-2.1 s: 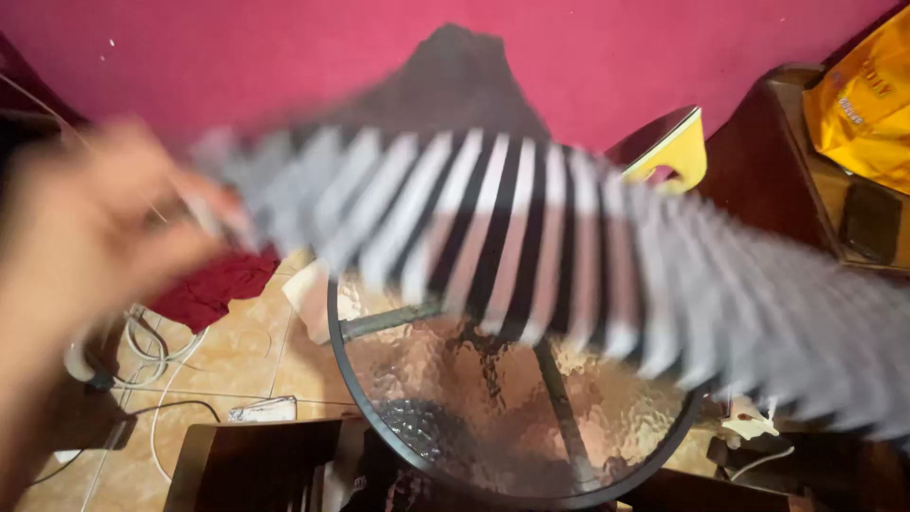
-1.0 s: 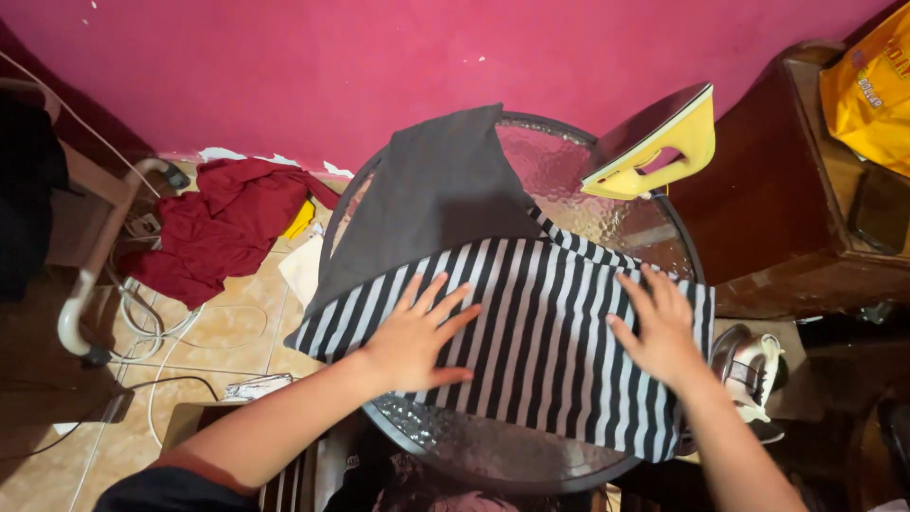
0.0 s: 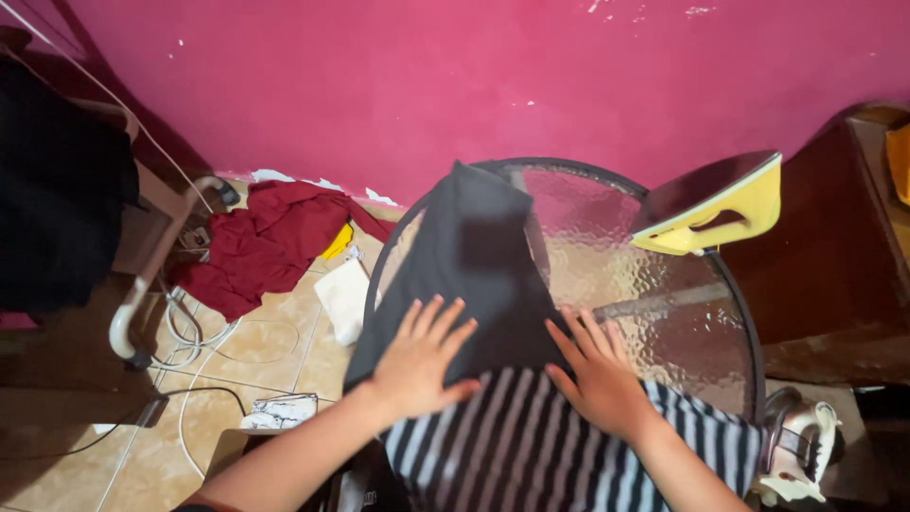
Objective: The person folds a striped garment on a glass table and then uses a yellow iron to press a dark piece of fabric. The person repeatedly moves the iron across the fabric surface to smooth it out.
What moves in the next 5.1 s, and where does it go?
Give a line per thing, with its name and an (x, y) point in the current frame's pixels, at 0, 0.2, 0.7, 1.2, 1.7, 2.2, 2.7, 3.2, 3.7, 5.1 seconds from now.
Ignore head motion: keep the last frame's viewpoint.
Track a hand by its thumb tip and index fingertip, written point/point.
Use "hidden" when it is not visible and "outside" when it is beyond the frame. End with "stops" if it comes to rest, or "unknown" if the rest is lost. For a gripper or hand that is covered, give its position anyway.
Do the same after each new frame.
black-and-white striped shirt with dark gray sleeves: (498, 398) (505, 423) (494, 418) (508, 402) (519, 378) (514, 391) (505, 392) (504, 384) (500, 404) (510, 421)
left hand: (479, 391)/(475, 325) (501, 445)/(501, 369) (498, 247)/(490, 221) (481, 216)/(478, 217) (475, 196)/(470, 192) (484, 204)/(481, 190) (476, 197)/(479, 184) (483, 188)/(487, 176) (496, 232)/(484, 202) (484, 284)/(475, 249)
right hand: (549, 371)/(548, 325) (581, 423)/(579, 370) (575, 266)/(575, 258) (557, 232)/(557, 227) (561, 225)/(551, 210) (550, 228)/(555, 220) (542, 236)/(551, 233) (552, 228)/(567, 221) (560, 218)/(568, 217) (538, 293)/(554, 275)

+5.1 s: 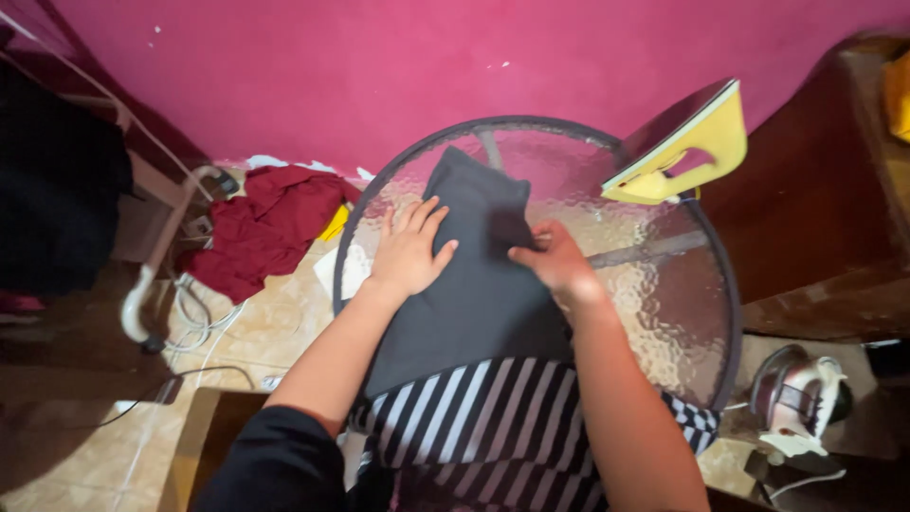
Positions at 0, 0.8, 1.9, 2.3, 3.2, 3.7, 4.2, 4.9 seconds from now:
black-and-white striped shirt with dark gray sleeves: (483, 377) (483, 375) (486, 372) (499, 372) (489, 315) (488, 309) (493, 312) (500, 326)
left hand: (453, 243)/(444, 210) (458, 244)/(447, 207) (470, 370)/(443, 309) (466, 361)/(442, 300) (451, 278)/(424, 227) (393, 316)/(381, 266) (484, 290)/(480, 242) (511, 307)/(499, 251)
right hand: (509, 250)/(527, 233) (510, 210)/(528, 200) (626, 408)/(626, 361) (624, 382)/(619, 341) (631, 304)/(636, 268) (732, 379)/(730, 362) (721, 423)/(738, 375) (744, 413)/(758, 401)

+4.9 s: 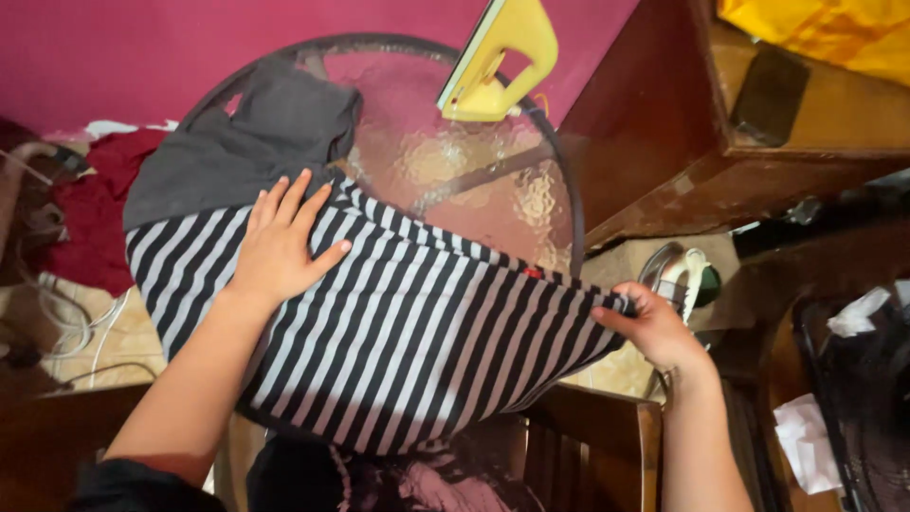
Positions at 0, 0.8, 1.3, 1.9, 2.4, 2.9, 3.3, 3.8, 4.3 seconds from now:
black-and-white striped shirt with dark gray sleeves: (341, 270) (339, 268) (341, 264) (339, 265) (325, 272) (328, 261) (328, 271) (327, 271) (348, 250)
left hand: (348, 248)/(328, 188) (353, 238)/(352, 228) (357, 218)/(357, 199) (220, 225)/(187, 177) (244, 287)/(208, 224) (256, 294)/(205, 214) (243, 317)/(210, 216) (267, 186)/(276, 169) (315, 153)/(318, 138)
right hand: (593, 313)/(605, 300) (622, 307)/(616, 296) (614, 288)/(617, 270) (571, 253)/(595, 261) (296, 111)/(282, 83) (271, 73)/(290, 41) (270, 70)/(277, 21) (362, 230)/(369, 222) (405, 241)/(414, 232)

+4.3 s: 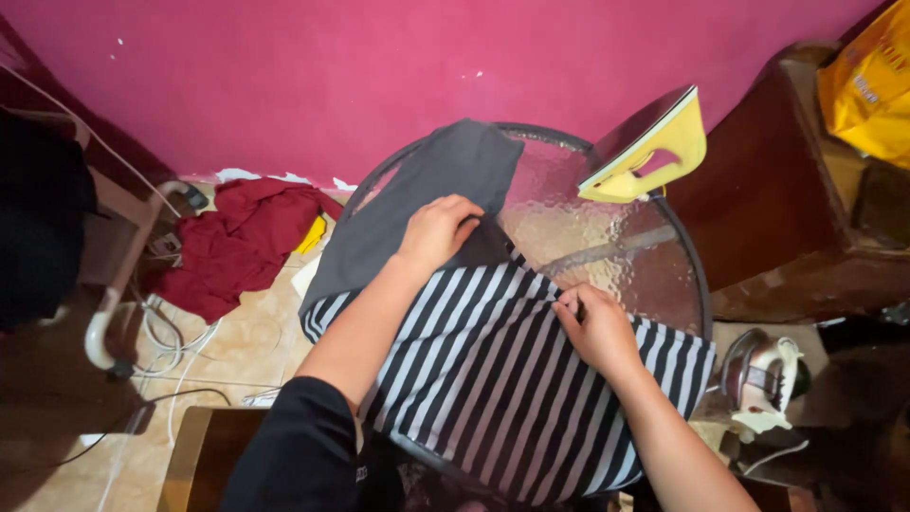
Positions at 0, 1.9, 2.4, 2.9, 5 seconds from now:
black-and-white striped shirt with dark gray sleeves: (476, 313) (449, 344) (439, 325) stops
left hand: (476, 228)/(481, 216) (510, 330)/(497, 269) (542, 309)/(540, 262) (569, 312)/(567, 276) (557, 317)/(555, 284)

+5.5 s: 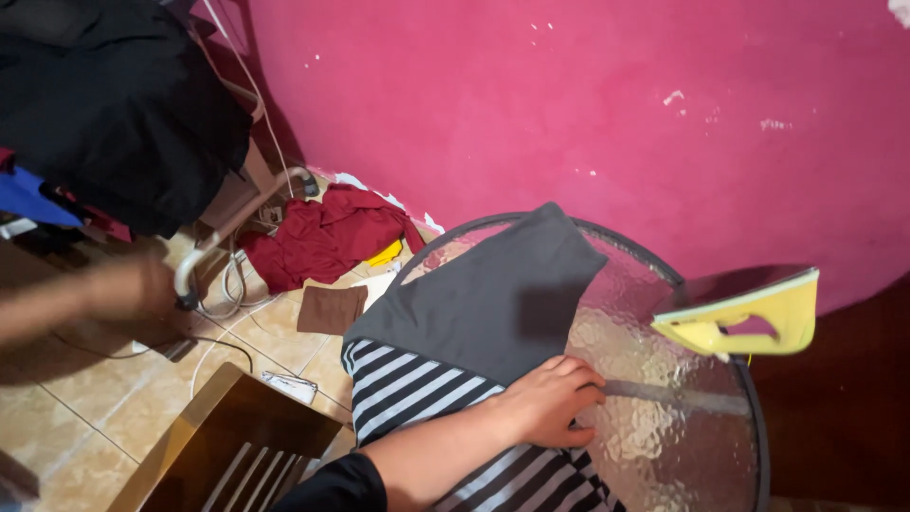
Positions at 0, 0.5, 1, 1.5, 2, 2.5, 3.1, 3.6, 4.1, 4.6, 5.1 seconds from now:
black-and-white striped shirt with dark gray sleeves: (469, 391) (469, 391) (469, 391) (469, 391) (469, 391) (469, 391) (469, 391) (469, 391) (469, 391) (484, 412) (505, 423)
left hand: (590, 436)/(602, 399) (599, 432)/(604, 396) (596, 429)/(606, 398) (598, 433)/(611, 399) (599, 434)/(611, 399) (601, 429)/(611, 398) (601, 429)/(611, 400) (601, 428)/(611, 399) (605, 434)/(609, 402) (584, 468)/(595, 417) outside/(557, 475)

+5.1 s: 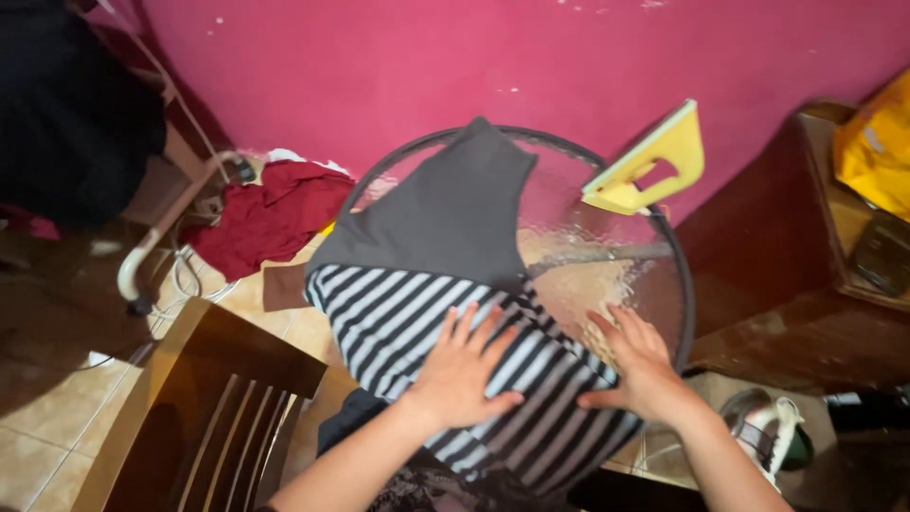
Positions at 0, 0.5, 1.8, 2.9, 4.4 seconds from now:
black-and-white striped shirt with dark gray sleeves: (469, 313) (457, 313) (462, 296) stops
left hand: (523, 397)/(516, 328) (466, 353)/(452, 298) (297, 290)/(264, 285) (672, 355)/(685, 323) (645, 315)/(639, 302)
right hand: (582, 405)/(592, 317) (580, 348)/(581, 303) (467, 197)/(477, 157) (627, 312)/(643, 275) (632, 317)/(631, 302)

